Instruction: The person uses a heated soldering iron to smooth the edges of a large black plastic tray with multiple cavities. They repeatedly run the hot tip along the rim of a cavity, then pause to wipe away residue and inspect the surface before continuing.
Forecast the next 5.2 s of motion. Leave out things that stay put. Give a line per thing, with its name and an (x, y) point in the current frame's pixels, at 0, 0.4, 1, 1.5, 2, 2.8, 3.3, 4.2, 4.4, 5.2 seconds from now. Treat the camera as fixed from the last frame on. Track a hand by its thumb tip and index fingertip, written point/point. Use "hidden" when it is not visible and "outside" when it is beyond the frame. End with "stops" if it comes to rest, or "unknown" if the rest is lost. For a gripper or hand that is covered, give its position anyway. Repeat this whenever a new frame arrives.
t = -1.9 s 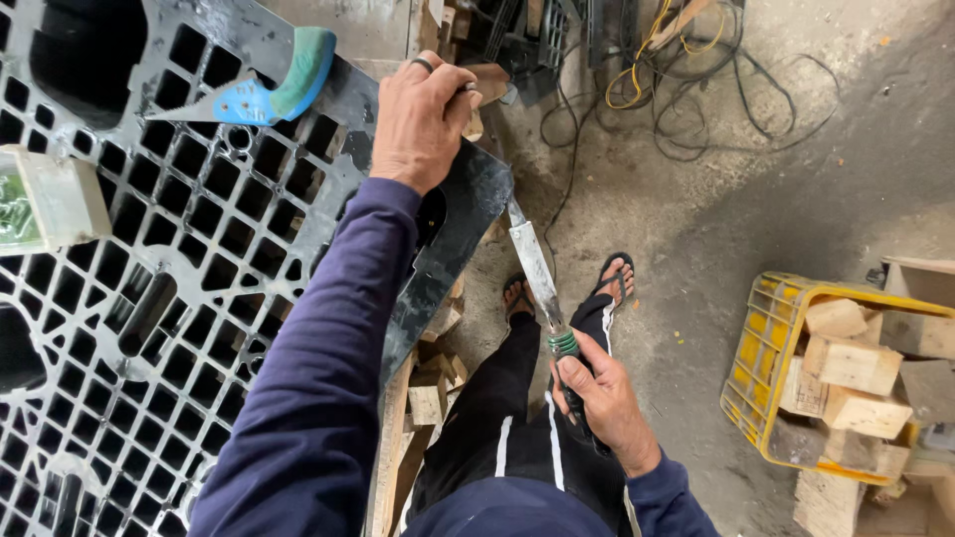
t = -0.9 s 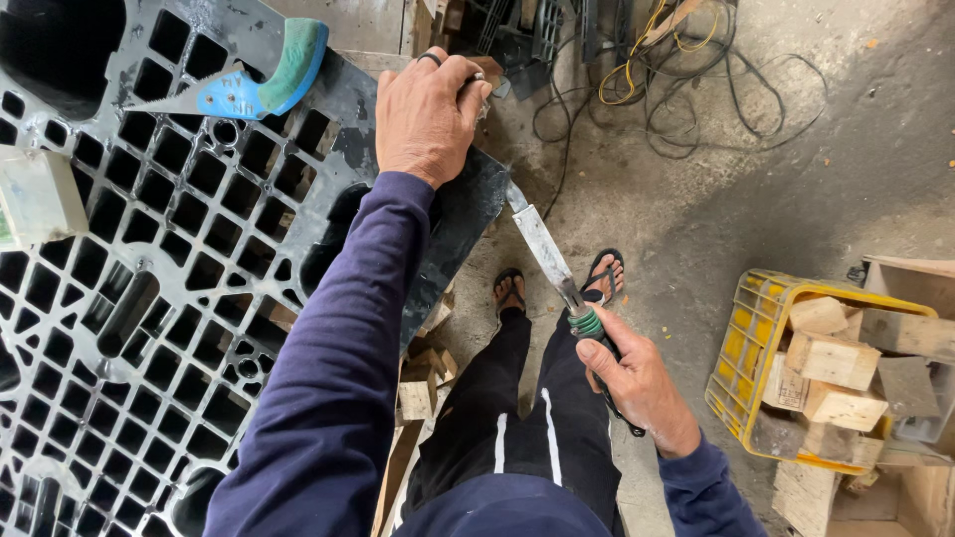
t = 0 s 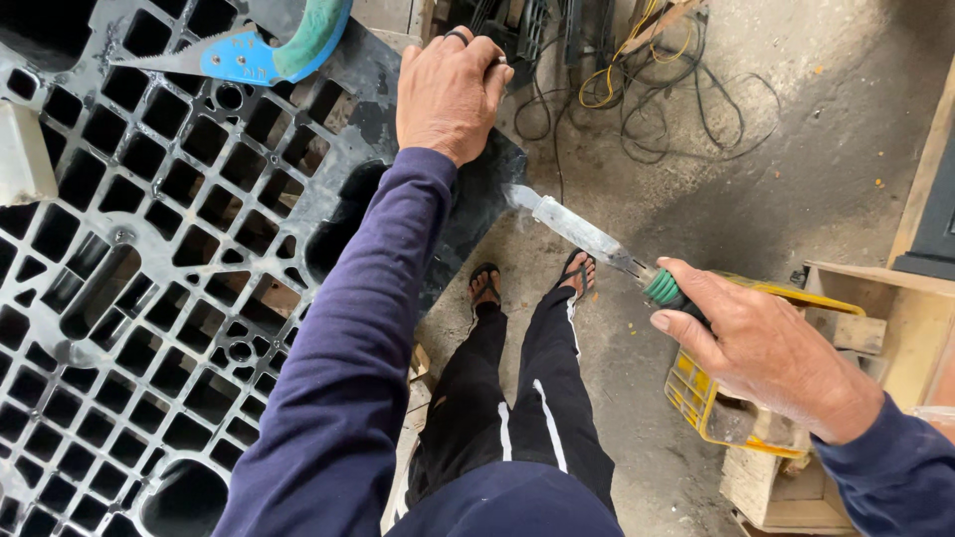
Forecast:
green-handled soldering iron: (624, 261) (629, 259) (624, 258) (601, 277) (530, 302) (533, 307) (546, 300) (539, 288) (534, 293) (510, 318)
small dirty rag: (501, 61) (502, 64) (499, 63) (501, 62) (500, 95) (499, 85) stops
right hand: (659, 320)/(664, 260) (659, 314)/(670, 253) (651, 312)/(665, 253) (619, 333)/(621, 285) (530, 352)/(523, 320) (538, 355)/(521, 328) (543, 348)/(560, 308) (546, 338)/(527, 315) (549, 344)/(520, 318) (520, 370)/(498, 340)

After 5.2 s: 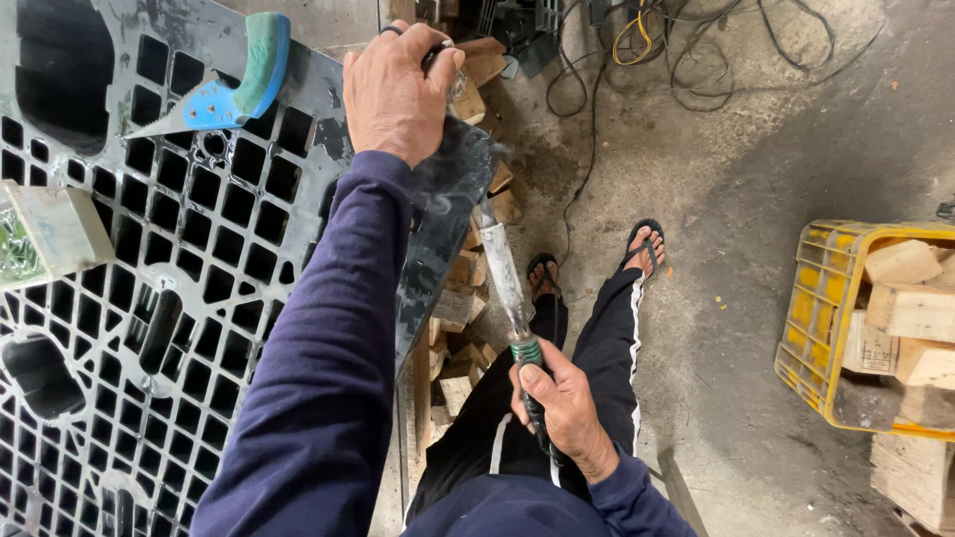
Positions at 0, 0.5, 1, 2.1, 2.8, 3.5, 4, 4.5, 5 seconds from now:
green-handled soldering iron: (516, 315) (513, 299) (519, 296) (532, 284) (595, 249) (605, 216) (596, 182) (597, 173) (592, 166)
small dirty rag: (451, 66) (450, 71) (452, 73) (449, 71) (449, 54) (432, 40) (376, 104) (419, 216) (412, 215)
left hand: (459, 52)/(440, 50) (456, 53)/(440, 49) (458, 55)/(439, 53) (458, 55)/(439, 53) (454, 50)/(440, 52) (446, 43)/(433, 42) (369, 115)/(349, 83) (447, 242)/(428, 204) (442, 230)/(412, 197)
right hand: (528, 370)/(510, 339) (508, 348)/(522, 308) (509, 342)/(523, 304) (528, 337)/(538, 296) (620, 316)/(633, 250) (649, 280)/(648, 198) (651, 241)/(646, 161) (649, 236)/(651, 148) (645, 232)/(645, 138)

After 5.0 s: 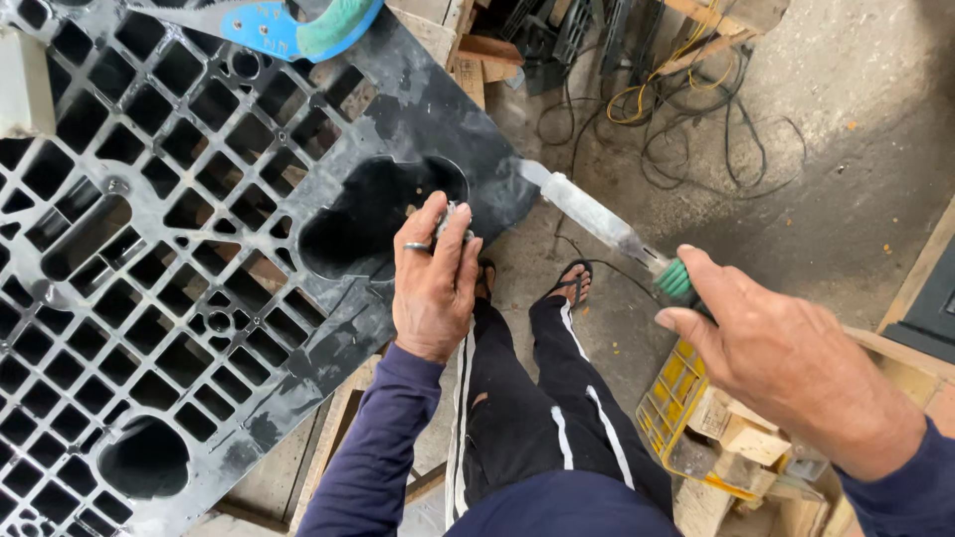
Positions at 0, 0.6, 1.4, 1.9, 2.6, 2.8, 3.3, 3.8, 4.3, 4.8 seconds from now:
green-handled soldering iron: (637, 249) (636, 274) (664, 302) (651, 296) (646, 294) (647, 293) (633, 310) (611, 333) (598, 308) (610, 311)
small dirty rag: (454, 224) (476, 223) (538, 171) (523, 196) (523, 222) (517, 215) (503, 198) (488, 180) (483, 252) (453, 222)
left hand: (475, 245)/(464, 209) (485, 238)/(471, 208) (525, 214)/(547, 191) (522, 241)/(527, 212) (518, 169)/(510, 192) (472, 167)/(464, 174) (546, 219)/(507, 219) (504, 114)/(496, 139) (484, 221)/(473, 232) (462, 232)/(464, 208)
right hand: (664, 320)/(687, 245) (663, 339)/(678, 268) (674, 371)/(679, 335) (655, 364)/(653, 326) (652, 359)/(650, 320) (651, 357)/(646, 319) (634, 372)/(631, 335) (609, 393)/(609, 351) (611, 367)/(620, 319) (630, 375)/(642, 317)

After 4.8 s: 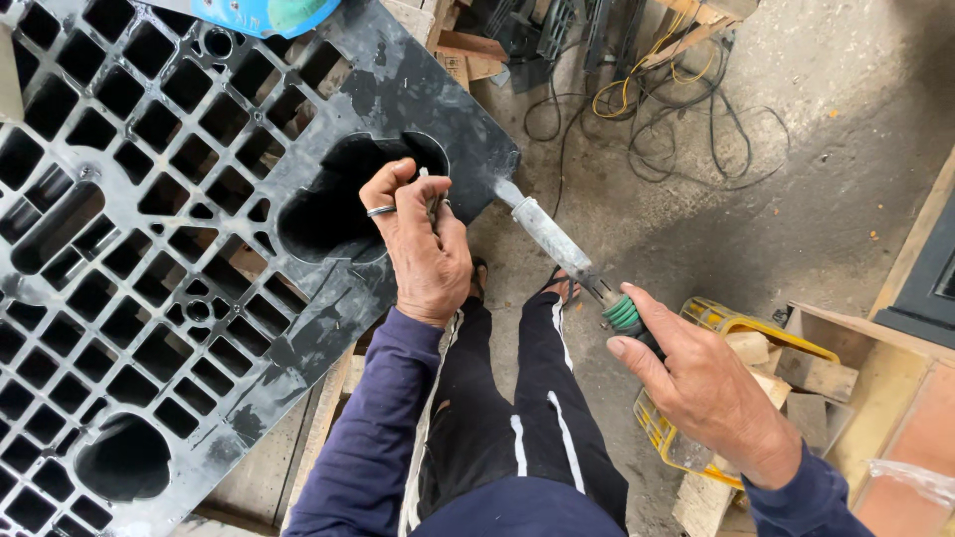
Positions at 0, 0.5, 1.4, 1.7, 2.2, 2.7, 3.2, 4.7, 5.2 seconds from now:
green-handled soldering iron: (594, 283) (598, 277) (606, 270) (610, 258) (636, 241) (622, 278) (650, 283) (517, 297) (495, 309)
small dirty rag: (431, 197) (418, 186) (407, 204) (413, 204) hidden hidden hidden hidden hidden
left hand: (441, 208)/(441, 180) (413, 186)/(404, 157) (420, 192)/(419, 183) (429, 192)/(426, 182) (509, 156)/(451, 142) (495, 238)/(516, 177) (486, 241)/(507, 183) (456, 61)/(451, 27) (445, 166)/(439, 163)
right hand: (616, 346)/(627, 288) (621, 345)/(640, 274) (628, 337)/(646, 274) (628, 330)/(651, 266) (643, 308)/(661, 256) (625, 347)/(630, 307) (643, 352)/(648, 313) (507, 351)/(516, 315) (501, 356)/(475, 326)

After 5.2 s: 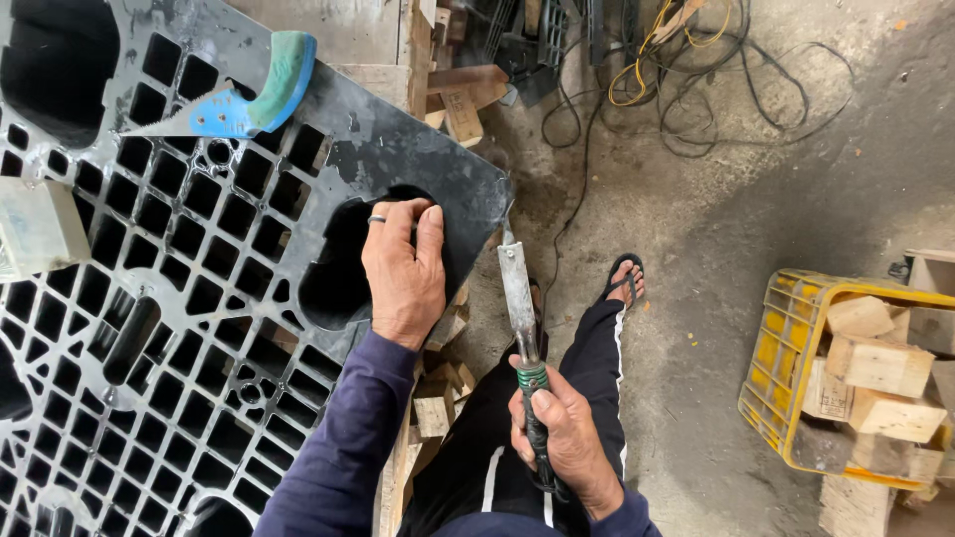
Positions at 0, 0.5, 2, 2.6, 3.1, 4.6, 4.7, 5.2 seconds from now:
green-handled soldering iron: (525, 337) (506, 351) (495, 338) (622, 320) (652, 304) (641, 165) stops
small dirty rag: hidden hidden hidden hidden (525, 249) (396, 223) stops
left hand: (433, 208)/(428, 205) (435, 211)/(428, 210) (434, 206)/(431, 212) (520, 246)/(511, 235) (512, 223)/(512, 228) (413, 198)/(380, 186) stops
right hand: (538, 388)/(510, 358) (511, 403)/(496, 370) (498, 387)/(481, 374) (594, 378)/(610, 336) (645, 367)/(641, 332) (697, 170)/(652, 137) stops

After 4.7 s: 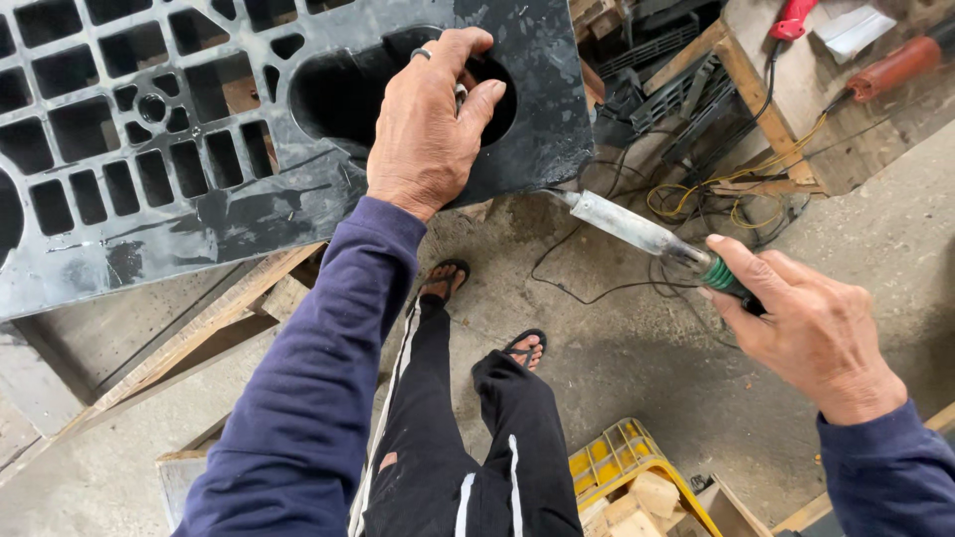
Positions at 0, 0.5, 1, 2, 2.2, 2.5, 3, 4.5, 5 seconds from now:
green-handled soldering iron: (682, 252) (681, 256) (693, 251) (691, 247) (694, 249) (703, 245) (708, 245) (701, 232) (662, 347)
right hand: (710, 294)/(711, 237) (711, 298)/(710, 243) (754, 309)/(744, 235) (756, 309)/(742, 232) (755, 313)/(745, 231) (775, 311)/(763, 227) (782, 308)/(762, 225) (768, 291)/(757, 213) (656, 428)/(670, 368)

